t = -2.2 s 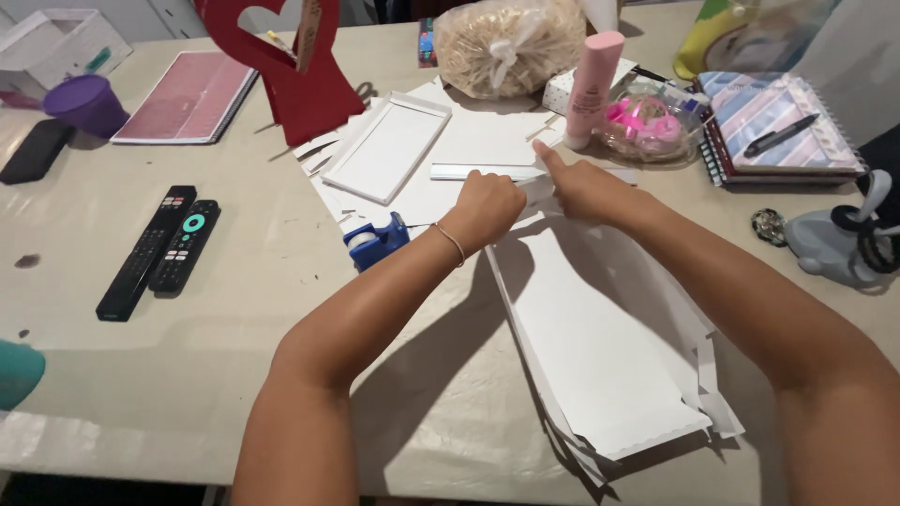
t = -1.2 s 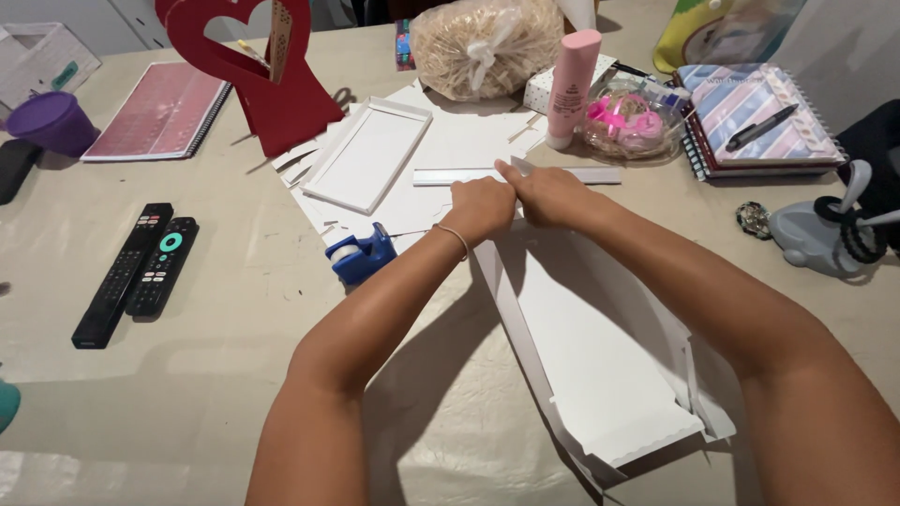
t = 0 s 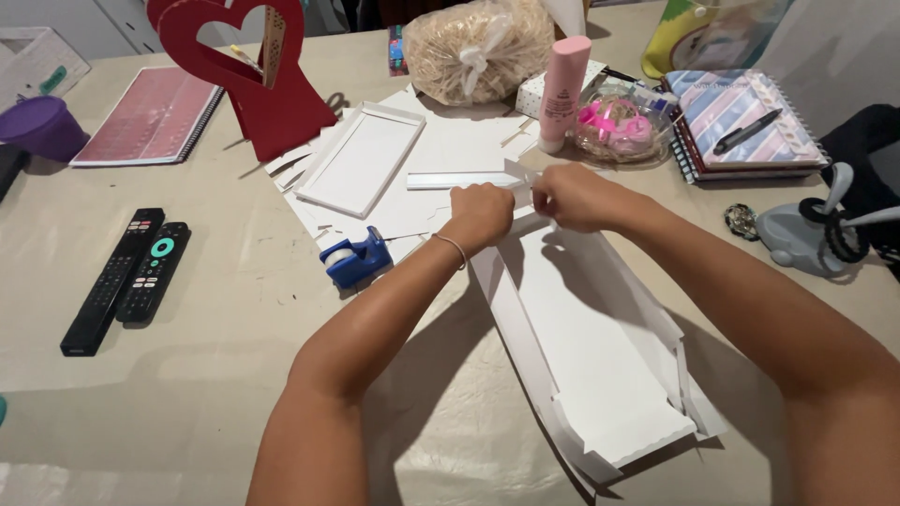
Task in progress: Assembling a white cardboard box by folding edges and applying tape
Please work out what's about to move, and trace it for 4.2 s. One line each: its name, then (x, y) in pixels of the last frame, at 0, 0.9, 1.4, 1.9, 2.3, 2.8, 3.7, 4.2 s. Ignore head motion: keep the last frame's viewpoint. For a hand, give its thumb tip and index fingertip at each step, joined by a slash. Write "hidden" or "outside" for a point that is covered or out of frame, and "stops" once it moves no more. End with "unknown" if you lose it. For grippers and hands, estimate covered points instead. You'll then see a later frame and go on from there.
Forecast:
right hand: (546, 212)/(543, 214) (535, 235)/(524, 201) (521, 220)/(530, 196) (533, 215)/(532, 192) (526, 223)/(526, 195) (519, 220)/(527, 199) (523, 222)/(522, 209) (525, 229)/(524, 216)

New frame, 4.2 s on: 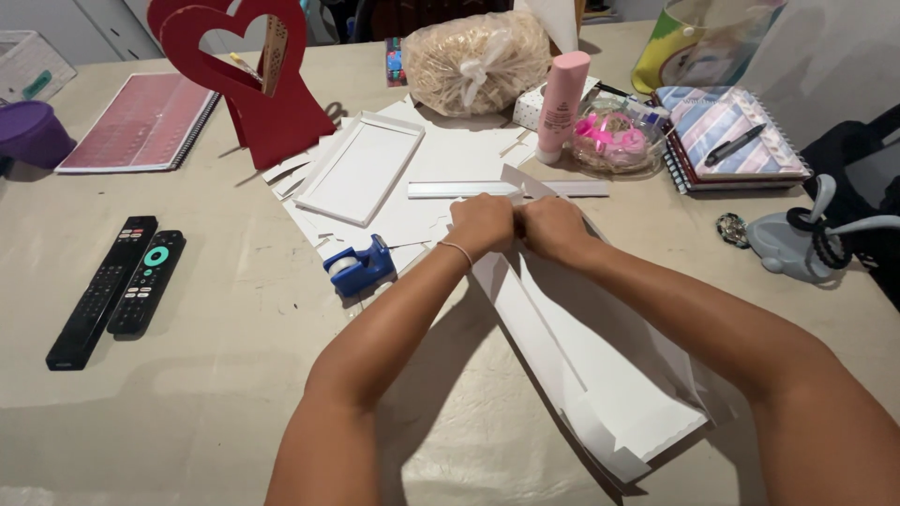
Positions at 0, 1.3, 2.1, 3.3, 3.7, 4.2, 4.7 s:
white cardboard box: (591, 340) (592, 344) (590, 341) (586, 334) (583, 325) (569, 311) (543, 315)
left hand: (502, 225)/(498, 223) (512, 227)/(503, 226) (507, 222)/(501, 226) (519, 216)/(496, 182) (449, 251)/(487, 224) (456, 301)/(455, 295) (603, 399)/(567, 384)
right hand: (524, 239)/(523, 226) (539, 229)/(536, 214) (521, 228)/(500, 183) (541, 175)/(536, 136) (627, 275)/(639, 245) (676, 336)/(686, 384) (577, 222)/(565, 212)

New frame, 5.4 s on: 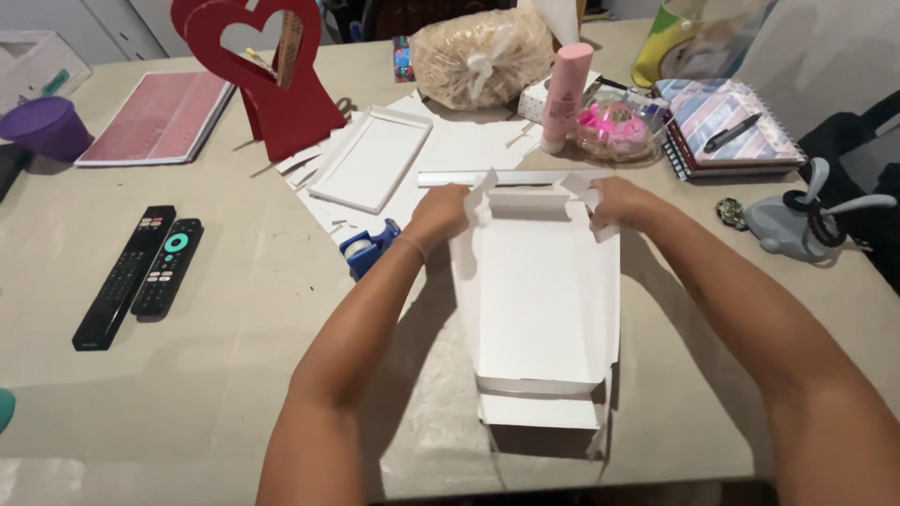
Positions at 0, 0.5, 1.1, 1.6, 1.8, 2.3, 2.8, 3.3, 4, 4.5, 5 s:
white cardboard box: (537, 302) (540, 312) (551, 318) (547, 318) (550, 325) (541, 328) (548, 334) (544, 333) (552, 335) (538, 314) (518, 331)
left hand: (461, 218)/(467, 202) (478, 225)/(487, 228) (504, 239)/(498, 241) (488, 220)/(491, 221) (478, 213)/(496, 198) (436, 219)/(437, 206) (467, 266)/(461, 247) (468, 265)/(463, 243) (468, 267)/(469, 242) (463, 225)/(465, 223) (527, 200)/(522, 202)
right hand: (592, 225)/(587, 189) (591, 226)/(591, 203) (590, 219)/(578, 198) (596, 225)/(594, 207) (603, 222)/(597, 208) (604, 231)/(598, 211) (598, 249)/(578, 211) (545, 214)/(584, 204) (541, 223)/(587, 230) (570, 226)/(568, 199) (546, 218)/(540, 207)

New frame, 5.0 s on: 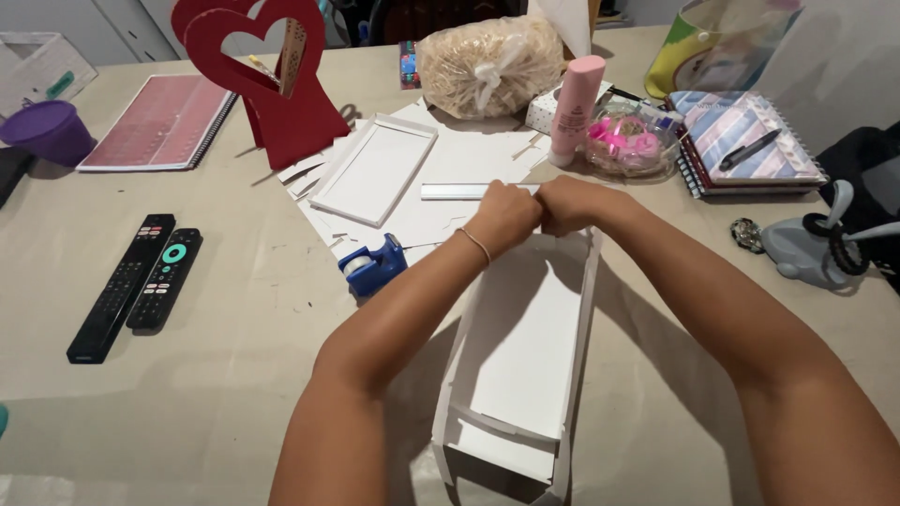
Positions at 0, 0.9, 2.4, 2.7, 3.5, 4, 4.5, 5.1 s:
piece of clear tape: hidden hidden hidden (401, 234) (418, 194) (418, 180) (443, 178) (398, 233)
left hand: (531, 215)/(525, 217) (534, 220)/(532, 217) (366, 245)/(374, 239) (362, 252)/(370, 245) (416, 205)/(409, 193) (421, 179)/(417, 176) (432, 184)/(430, 174) (388, 238)/(383, 240)
right hand: (550, 235)/(544, 223) (551, 252)/(552, 233) (395, 250)/(397, 245) (421, 237)/(419, 236) (445, 196)/(424, 200) (451, 189)/(437, 141) (454, 177)/(454, 171) (403, 232)/(405, 229)

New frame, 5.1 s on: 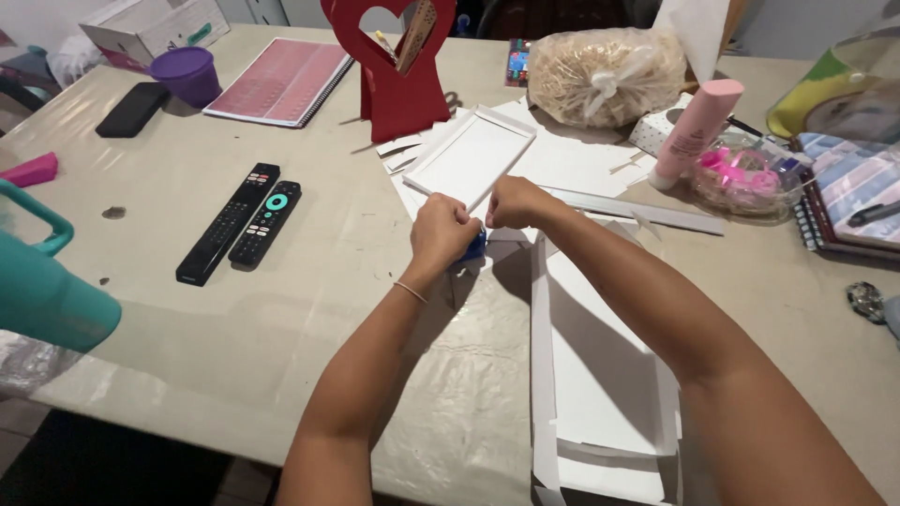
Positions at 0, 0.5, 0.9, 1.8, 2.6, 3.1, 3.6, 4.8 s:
white cardboard box: (605, 368) (605, 368) (605, 368) (618, 356) (608, 368) (610, 366) (616, 362) (628, 379)
piece of clear tape: (484, 225) (510, 207) hidden hidden hidden hidden hidden hidden
left hand: (476, 227)/(469, 229) (480, 213)/(460, 226) (549, 208)/(540, 200) (574, 240)/(576, 237) (584, 242)/(583, 247) (575, 236)/(573, 239) (570, 246)/(574, 246) (602, 256)/(590, 244)
right hand: (486, 225)/(489, 222) (524, 200)/(513, 198) (612, 215)/(610, 180) (637, 231)/(644, 174) (589, 245)/(590, 198) (614, 218)/(616, 207) (619, 268)/(608, 268) (605, 289)/(594, 275)

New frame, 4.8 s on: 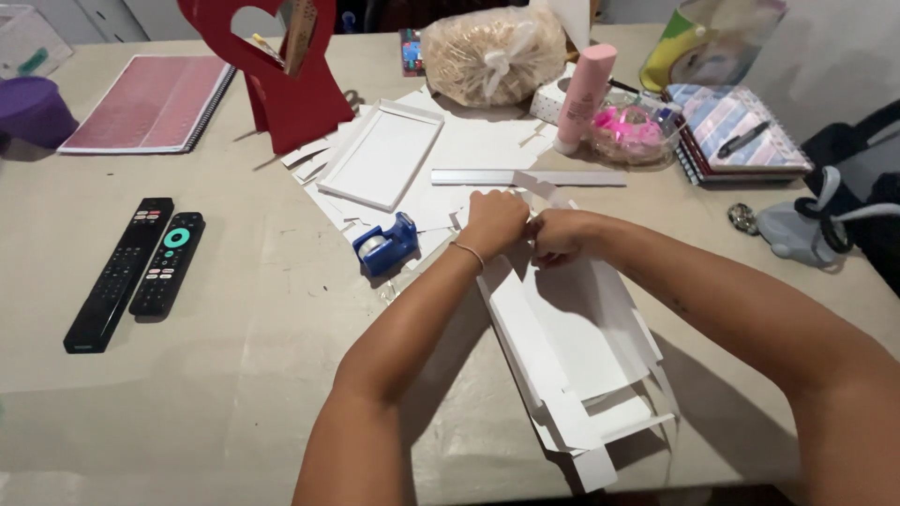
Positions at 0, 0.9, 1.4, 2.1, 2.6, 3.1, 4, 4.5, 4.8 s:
white cardboard box: (574, 335) (570, 324) (569, 324) (567, 330) (564, 333) (565, 325) (560, 283) (532, 282) (532, 289)
left hand: (527, 226)/(514, 217) (516, 218)/(511, 214) (514, 216)/(504, 204) (495, 214)/(491, 218) (489, 223)/(491, 223) (498, 222)/(488, 214) (477, 183)/(427, 164) (492, 219)/(459, 201) (498, 219)/(476, 204)
right hand: (536, 256)/(524, 246) (547, 215)/(556, 174) (573, 234)/(588, 215) (530, 220)/(523, 220) (507, 237)/(508, 226) (527, 199)/(515, 183) (568, 197)/(569, 185) (572, 241)/(570, 166) (545, 200)/(513, 150)

